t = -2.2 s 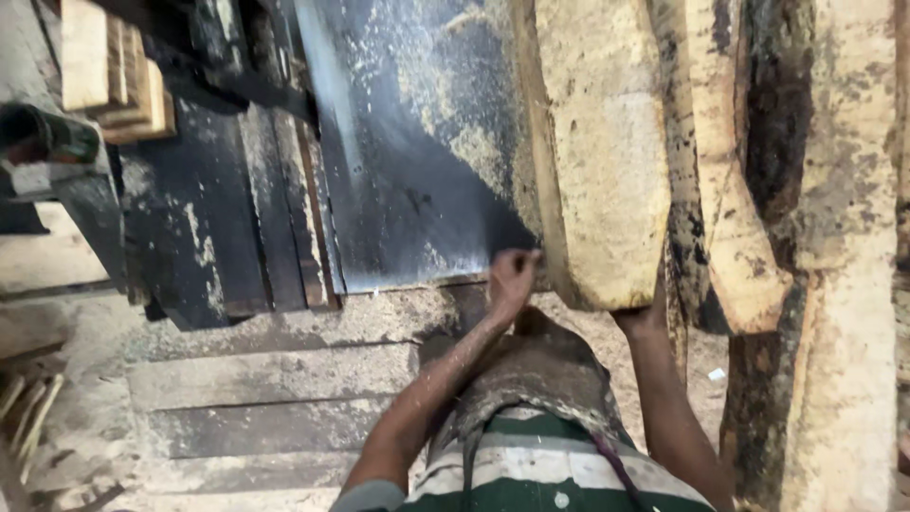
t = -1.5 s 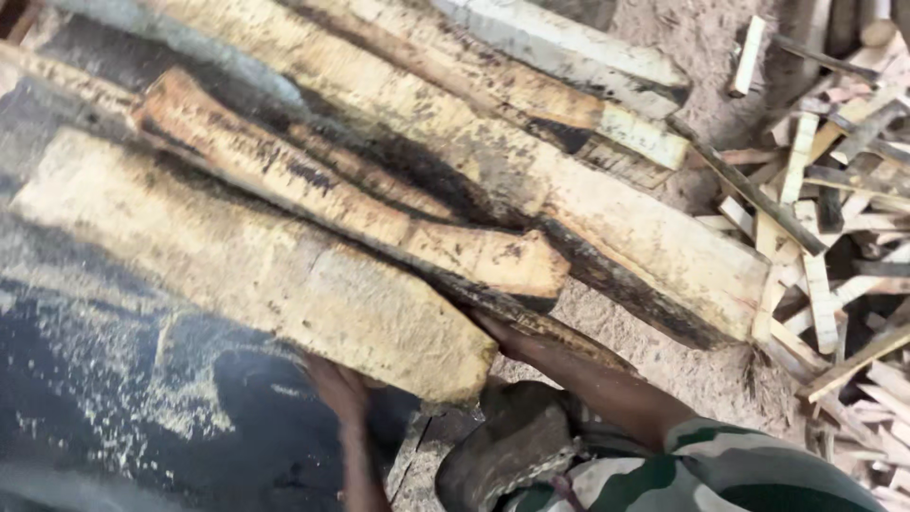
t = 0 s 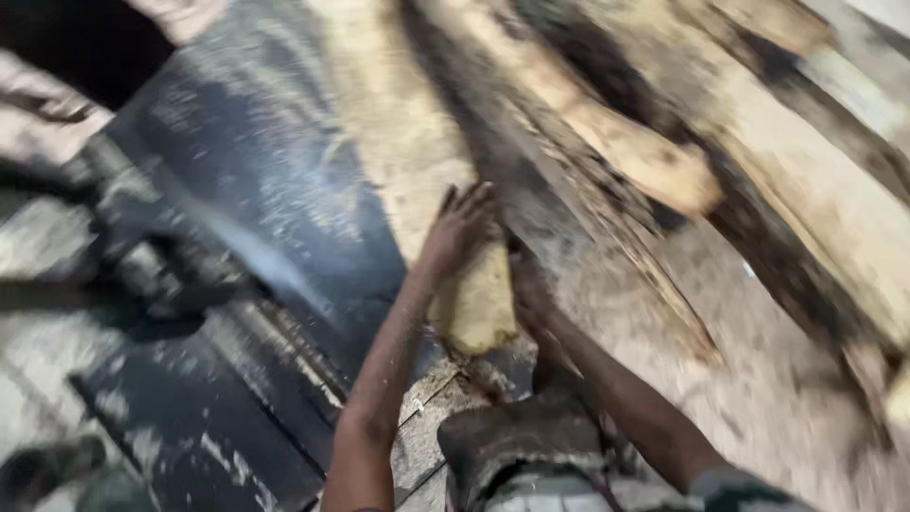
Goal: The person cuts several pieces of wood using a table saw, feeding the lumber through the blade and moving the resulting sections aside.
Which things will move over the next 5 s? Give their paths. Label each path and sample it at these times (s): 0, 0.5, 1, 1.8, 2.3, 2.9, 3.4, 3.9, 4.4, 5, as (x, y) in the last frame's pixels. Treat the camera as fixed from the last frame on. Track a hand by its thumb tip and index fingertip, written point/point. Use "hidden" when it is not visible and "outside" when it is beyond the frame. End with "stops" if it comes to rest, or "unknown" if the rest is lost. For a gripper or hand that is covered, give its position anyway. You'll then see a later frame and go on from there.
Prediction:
thick rough-edged wooden slab: (412, 156) (434, 218) (468, 271) (420, 384) (450, 346) (415, 364) (480, 418) (457, 416) (440, 405) (390, 386)
left hand: (488, 239)/(485, 211) (405, 228)/(376, 215) (442, 261)/(396, 253) (388, 479)/(389, 454) (291, 295)/(279, 277) (460, 479)/(479, 456) outside/(507, 506) outside outside outside/(474, 496)
right hand: (513, 258)/(520, 240) (453, 161)/(446, 164) (470, 224)/(456, 208) (521, 385)/(497, 387) (551, 377)/(534, 381) (483, 377)/(462, 381) (523, 416)/(503, 420) (530, 426)/(511, 430) (526, 417)/(506, 419) (461, 280)/(435, 279)

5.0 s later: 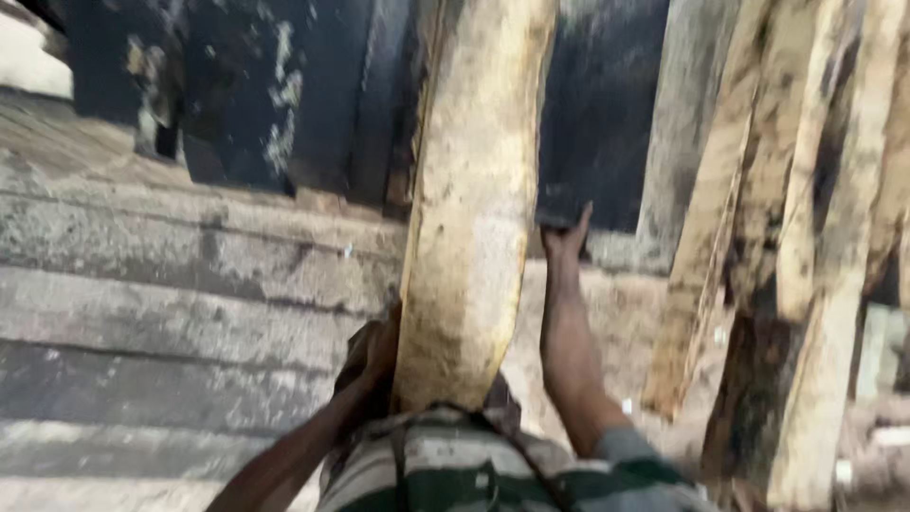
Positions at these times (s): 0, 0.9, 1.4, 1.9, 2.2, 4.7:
thick rough-edged wooden slab: (476, 199) (502, 157) (479, 175) (464, 153) (459, 143) hidden
left hand: (395, 319)/(402, 325) (453, 258)/(427, 220) (432, 248)/(411, 214) (383, 242)/(388, 223) (386, 226)/(378, 211) (348, 75)/(303, 47)
right hand: (601, 211)/(571, 195) (606, 251)/(579, 235) (513, 312)/(514, 295) (472, 252)/(476, 243) (473, 233)/(486, 220) unknown

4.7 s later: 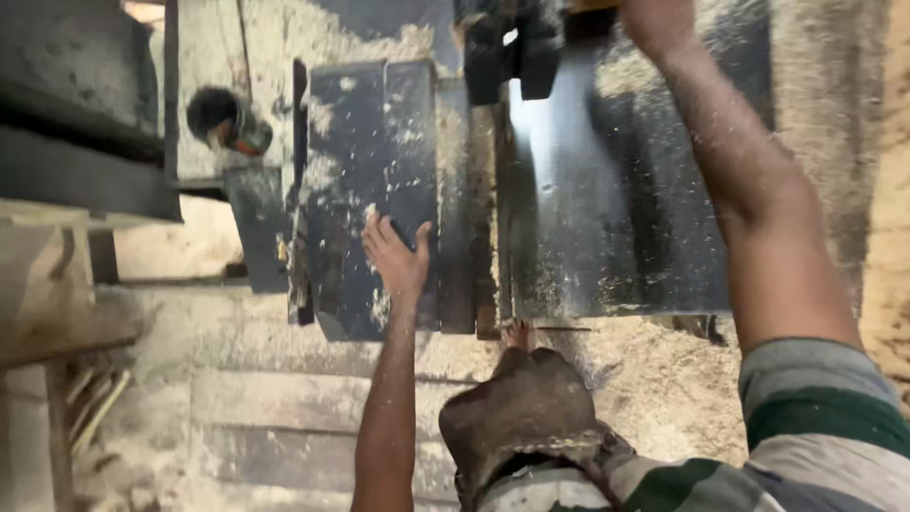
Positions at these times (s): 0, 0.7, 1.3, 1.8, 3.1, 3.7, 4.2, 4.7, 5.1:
thick rough-edged wooden slab: hidden (615, 57) (694, 222) stops
thin pale sawn plank: hidden hidden (634, 286) (523, 412) (421, 325) (504, 118) (486, 222) (431, 398) outside
left hand: (428, 242)/(385, 234) (419, 233)/(384, 225) (604, 370)/(620, 364) (522, 403)/(518, 386) (474, 376)/(470, 362) (434, 435)/(426, 434) (415, 458)/(404, 458) (464, 381)/(468, 383) outside

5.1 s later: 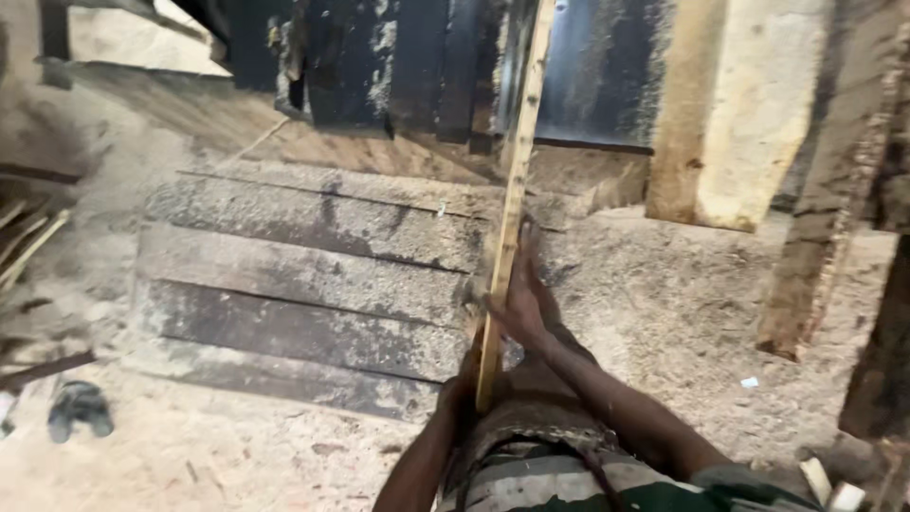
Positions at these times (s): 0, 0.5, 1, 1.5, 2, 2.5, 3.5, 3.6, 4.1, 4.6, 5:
thick rough-edged wooden slab: (737, 107) (737, 107) (737, 107) (737, 107) (737, 107) (709, 91) (710, 28) (733, 59) (616, 139) (504, 269) (477, 276)
thin pale sawn plank: (518, 185) (498, 124) (489, 103) (515, 42) outside outside outside stops
left hand: (486, 319)/(511, 339) (473, 259)/(496, 277) (454, 206)/(470, 206) (505, 202)/(490, 176) (496, 61)/(479, 35) (575, 153)/(557, 103) (632, 171)/(630, 154) (621, 195)/(619, 186) (540, 208)/(563, 216) (458, 362)/(481, 362) (446, 374)/(467, 367)
right hand: (478, 288)/(506, 246) (472, 205)/(503, 161) (469, 121)/(485, 98) (469, 177)/(492, 166) (488, 47)/(499, 55) (714, 185)/(745, 192) (736, 206)/(688, 199) (746, 193)/(700, 183) (637, 223)/(600, 201) (568, 299)/(536, 287) (554, 312)/(520, 302)

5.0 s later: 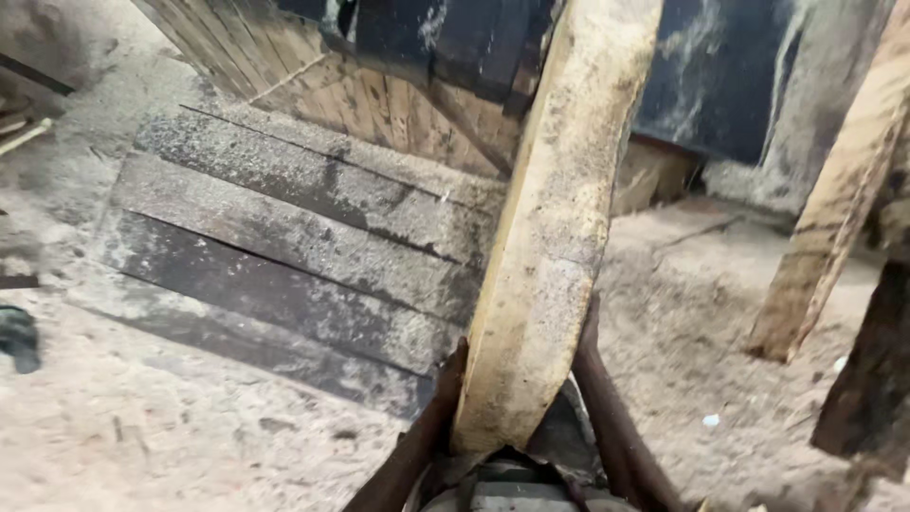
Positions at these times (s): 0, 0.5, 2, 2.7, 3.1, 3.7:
thick rough-edged wooden slab: (562, 213) (577, 149) outside outside outside outside
left hand: (469, 339)/(488, 340) (488, 298)/(504, 296) (412, 83)/(435, 83) (429, 109)/(438, 112) (535, 83)/(544, 68) outside
right hand: (596, 291)/(558, 280) (627, 231)/(588, 222) (769, 151)/(727, 135) (747, 110)/(702, 126) (612, 109)/(614, 113) (654, 19)/(672, 8)

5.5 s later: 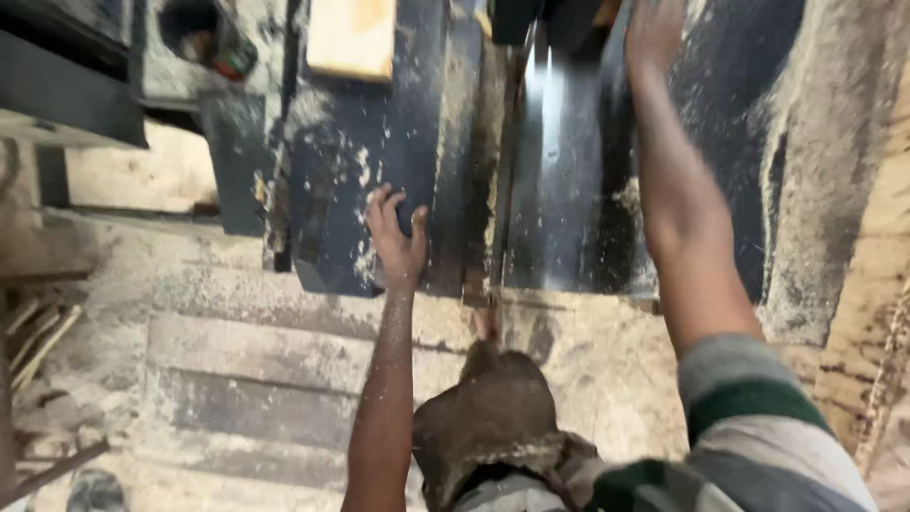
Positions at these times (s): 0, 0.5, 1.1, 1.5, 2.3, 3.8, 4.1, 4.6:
thick rough-edged wooden slab: (607, 14) (626, 29) (603, 206) (560, 358) (536, 316) (515, 223) stops
left hand: (424, 212)/(401, 200) (444, 300)/(429, 280) (532, 296)/(551, 311) (472, 422)/(501, 420) (471, 421)/(505, 423) (341, 273)/(360, 256) (337, 283)/(349, 269) (441, 353)/(451, 324)
right hand: (639, 15)/outside (586, 275)/(587, 257) (545, 330)/(640, 311) (615, 404)/(594, 372) (596, 338)/(561, 320) (694, 307)/(651, 287) (631, 316)/(625, 299) (522, 340)/(539, 306)

